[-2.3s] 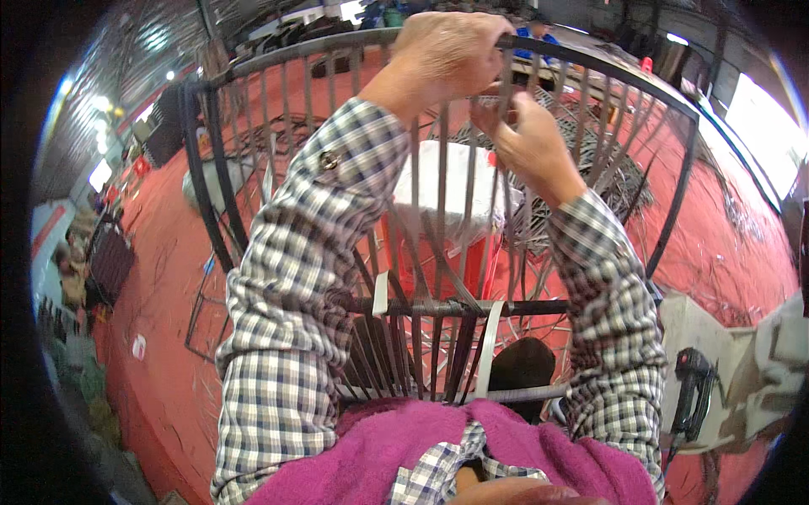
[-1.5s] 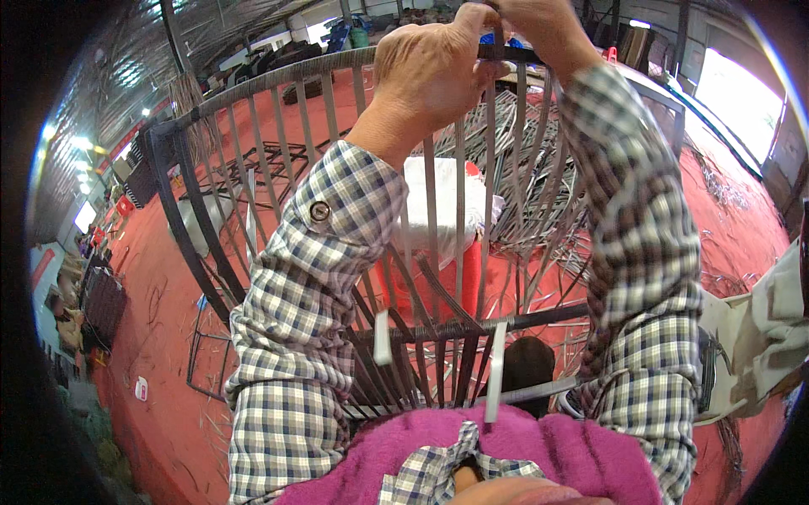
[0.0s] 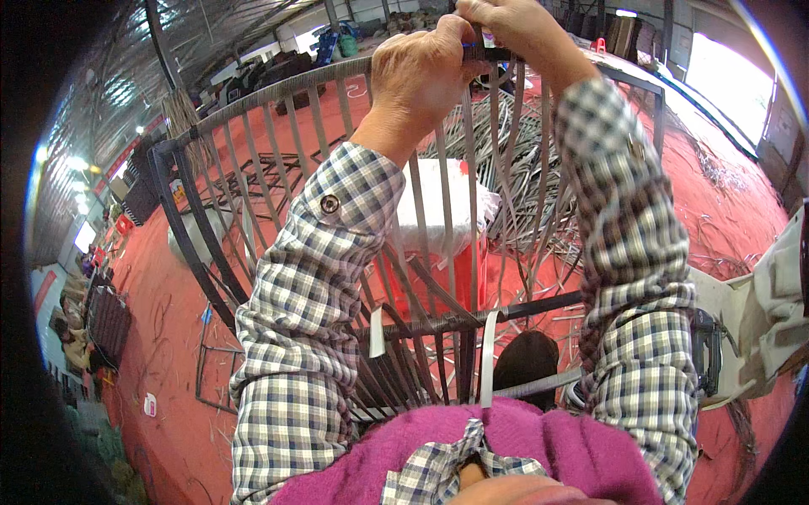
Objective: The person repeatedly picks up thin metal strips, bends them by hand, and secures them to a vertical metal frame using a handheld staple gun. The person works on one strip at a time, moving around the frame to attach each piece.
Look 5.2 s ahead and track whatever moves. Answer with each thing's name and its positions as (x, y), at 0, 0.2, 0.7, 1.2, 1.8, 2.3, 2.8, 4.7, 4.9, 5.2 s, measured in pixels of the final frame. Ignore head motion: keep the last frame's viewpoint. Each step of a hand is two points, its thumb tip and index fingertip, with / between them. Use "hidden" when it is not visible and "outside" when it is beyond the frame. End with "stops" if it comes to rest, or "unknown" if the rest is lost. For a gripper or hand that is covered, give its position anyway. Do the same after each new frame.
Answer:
black metal chair frame: (423, 327) (420, 325) (466, 291) (441, 316) (439, 324) (438, 333) (421, 319) (412, 286) (423, 274) (425, 273)
thin flat grey strip: (516, 126) (509, 132) (503, 145) (496, 156) (509, 152) (520, 23) (594, 30) (465, 327) (469, 328) (476, 369)
left hand: (482, 64)/(469, 40) (481, 67)/(472, 43) (483, 74)/(478, 71) (502, 72)/(480, 64) (486, 71)/(475, 58) (518, 61)/(492, 34) (454, 60)/(443, 40) (384, 141)/(375, 127) (382, 172)/(380, 168) (462, 344)/(467, 341)
right hand: (456, 11)/(459, 24) (469, 19)/(472, 25) (625, 162)/(619, 151) (604, 125)/(597, 100) (548, 46)/(514, 50) outside (648, 33)/(643, 29) (478, 371)/(471, 381) (480, 375)/(471, 385) (482, 396)/(474, 404)

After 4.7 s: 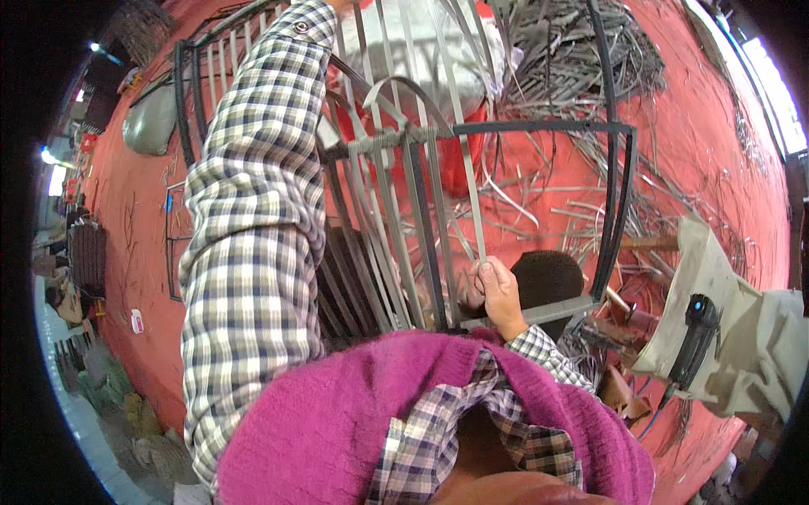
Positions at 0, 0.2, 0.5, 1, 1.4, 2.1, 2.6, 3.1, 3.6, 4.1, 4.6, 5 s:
black metal chair frame: (411, 136) (426, 122) (429, 121) (428, 213) (412, 212) (426, 215) (414, 133) (415, 147) stops
thin flat grey strip: (473, 189) (475, 192) (481, 242) (486, 269) (469, 281) (468, 262) (461, 235) (457, 232) (458, 230) (455, 230) (455, 222) (455, 221)
left hand: outside (389, 1)/outside (469, 210)/(474, 206) (472, 254)/(468, 246) (466, 286)/(474, 273) (463, 330)/(475, 314) (477, 309)/(478, 307) (452, 126)/(435, 128) (453, 132)/(433, 138) (456, 142)/(445, 130) (456, 136)/(444, 141) (459, 135)/(447, 134)
right hand: (484, 245)/(474, 257) (484, 250)/(472, 260) (483, 276)/(473, 284) (508, 323)/(504, 300) (469, 305)/(460, 291) (473, 335)/(470, 342) (487, 324)/(489, 316) (475, 347)/(474, 333) (461, 157)/(457, 140) (452, 147)/(450, 159) (469, 172)/(471, 173) (478, 121)/(465, 138)

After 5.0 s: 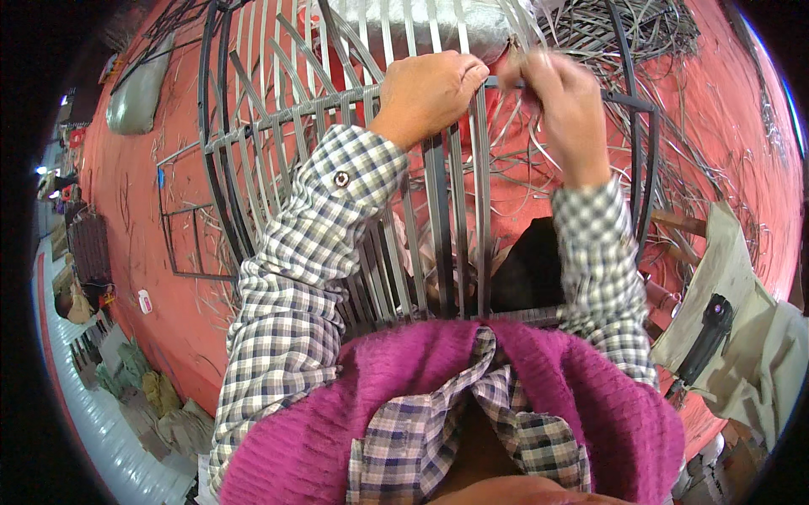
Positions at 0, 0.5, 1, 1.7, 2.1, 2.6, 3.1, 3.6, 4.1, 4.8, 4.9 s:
black metal chair frame: (427, 91) (426, 90) (427, 89) (423, 85) (430, 84) (428, 88) (423, 85) (419, 86) (402, 85) (394, 78) (392, 79)
thin flat grey strip: (482, 189) (481, 192) (481, 191) (473, 186) (481, 185) (481, 187) (476, 189) (473, 187) (478, 204) (499, 178) (494, 181)
left hand: (489, 74)/(471, 70) (491, 85)/(483, 73) (487, 89)/(481, 58) (487, 86)/(482, 70) (482, 87)/(484, 63) (477, 57)/(481, 55) (489, 83)/(486, 60) (493, 89)/(469, 64) (492, 83)/(485, 68) (513, 84)/(495, 84) (504, 67)/(500, 69)
right hand: (521, 63)/(500, 81) (529, 88)/(521, 93) (500, 32)/(490, 41) (485, 101)/(477, 103) (545, 107)/(524, 125) (541, 109)/(523, 127) (473, 34)/(485, 51) (489, 20)/(488, 47) (479, 38)/(484, 52) (518, 103)/(511, 120) (518, 116)/(515, 122)

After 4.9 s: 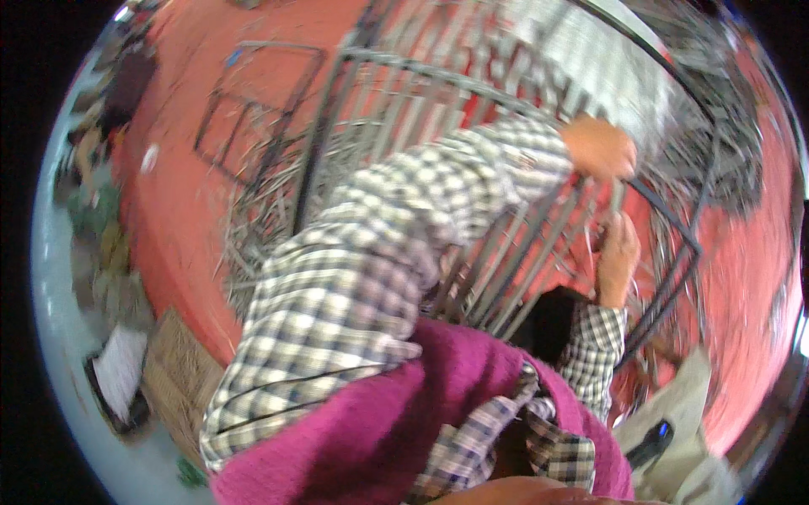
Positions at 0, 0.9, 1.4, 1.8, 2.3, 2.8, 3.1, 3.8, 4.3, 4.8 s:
black metal chair frame: (531, 114) (548, 131) (548, 128) (558, 129) (567, 144) (566, 143) (566, 144) (568, 147) (571, 142) (598, 150)
black pneumatic staple gun: (650, 444) (656, 443) (654, 432) (684, 401) (676, 253) (678, 247) (678, 248) (679, 254) (693, 355) (671, 415)
thin flat grey strip: (562, 252) (539, 241) (540, 239) (555, 248) (566, 257) (565, 258) (565, 260) (566, 263) (552, 249) (582, 264)
left hand: (627, 171)/(619, 167) (614, 146)/(591, 130) (616, 148)/(587, 130) (628, 155)/(600, 134) (634, 168)/(610, 146) (631, 163)/(612, 148) (631, 164)/(614, 149) (631, 165)/(611, 149) (632, 159)/(601, 148) (664, 191)/(629, 165)
right hand: (613, 216)/(605, 217) (683, 401)/(691, 404) (637, 438)/(651, 442) (676, 411)/(670, 415) (665, 257)/(664, 268) (662, 254)/(662, 261) (667, 254)/(663, 268) (662, 272)/(658, 272) (687, 349)/(684, 353) (663, 413)/(681, 415)

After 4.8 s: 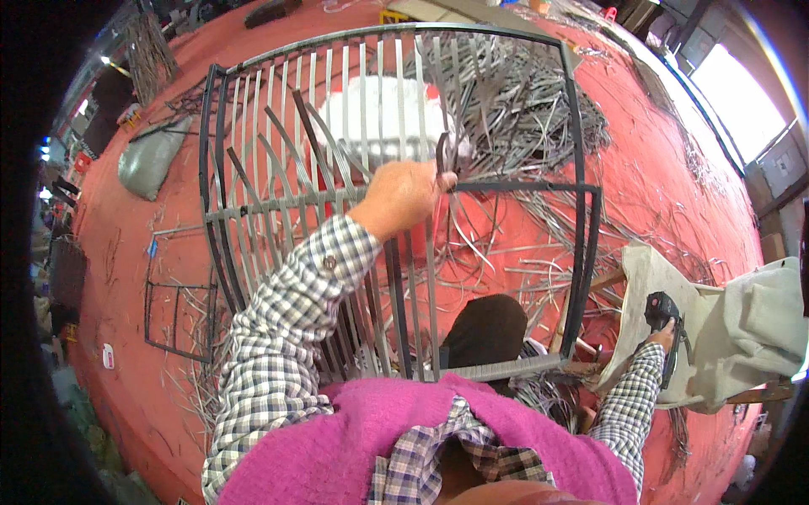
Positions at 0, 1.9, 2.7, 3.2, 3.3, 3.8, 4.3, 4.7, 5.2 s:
black metal chair frame: (386, 193) (383, 289) (399, 297) (396, 299) (400, 304) (395, 312) (377, 278) (394, 291) (388, 296)
black pneumatic staple gun: (665, 322) hidden (676, 366) stops
thin flat grey strip: hidden hidden (651, 54) (670, 31) (563, 61) (591, 41) (640, 129) (572, 165) (686, 66)
left hand: (453, 179)/(420, 185) outside outside outside outside outside outside outside outside

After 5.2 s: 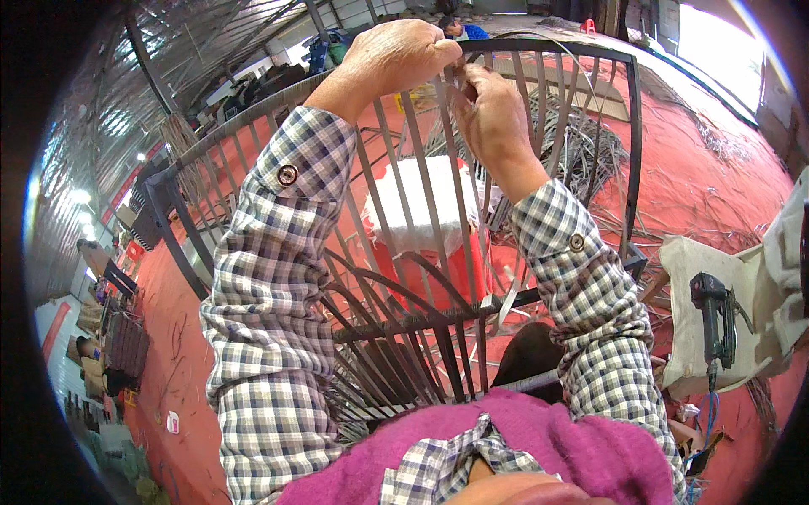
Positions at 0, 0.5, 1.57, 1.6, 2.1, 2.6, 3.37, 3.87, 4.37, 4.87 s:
black metal chair frame: (423, 321) (424, 324) (401, 297) (399, 295) (404, 295) (402, 296) (425, 274) (422, 292) (430, 326) (440, 356)
thin flat grey strip: (575, 63) (480, 158) (536, 131) (543, 135) (450, 193) (463, 110) (482, 309) (506, 364) (505, 391) (499, 373)
left hand: (444, 54)/(434, 58) (457, 58)/(450, 43) (413, 69)/(408, 53) (408, 71)/(403, 56) (422, 59)/(419, 62) (407, 71)/(403, 76) (399, 168)/(395, 157) (488, 338)/(479, 332) (503, 385)/(500, 380) (503, 433)/(506, 405)
right hand: (454, 89)/(458, 85) (486, 46)/(465, 65) (670, 283)/(671, 277) (694, 310)/(695, 304) (487, 289)/(479, 283) (421, 104)/(420, 88) (500, 362)/(493, 373) (515, 382)/(508, 382) (509, 410)/(501, 401) (513, 425)/(506, 435)

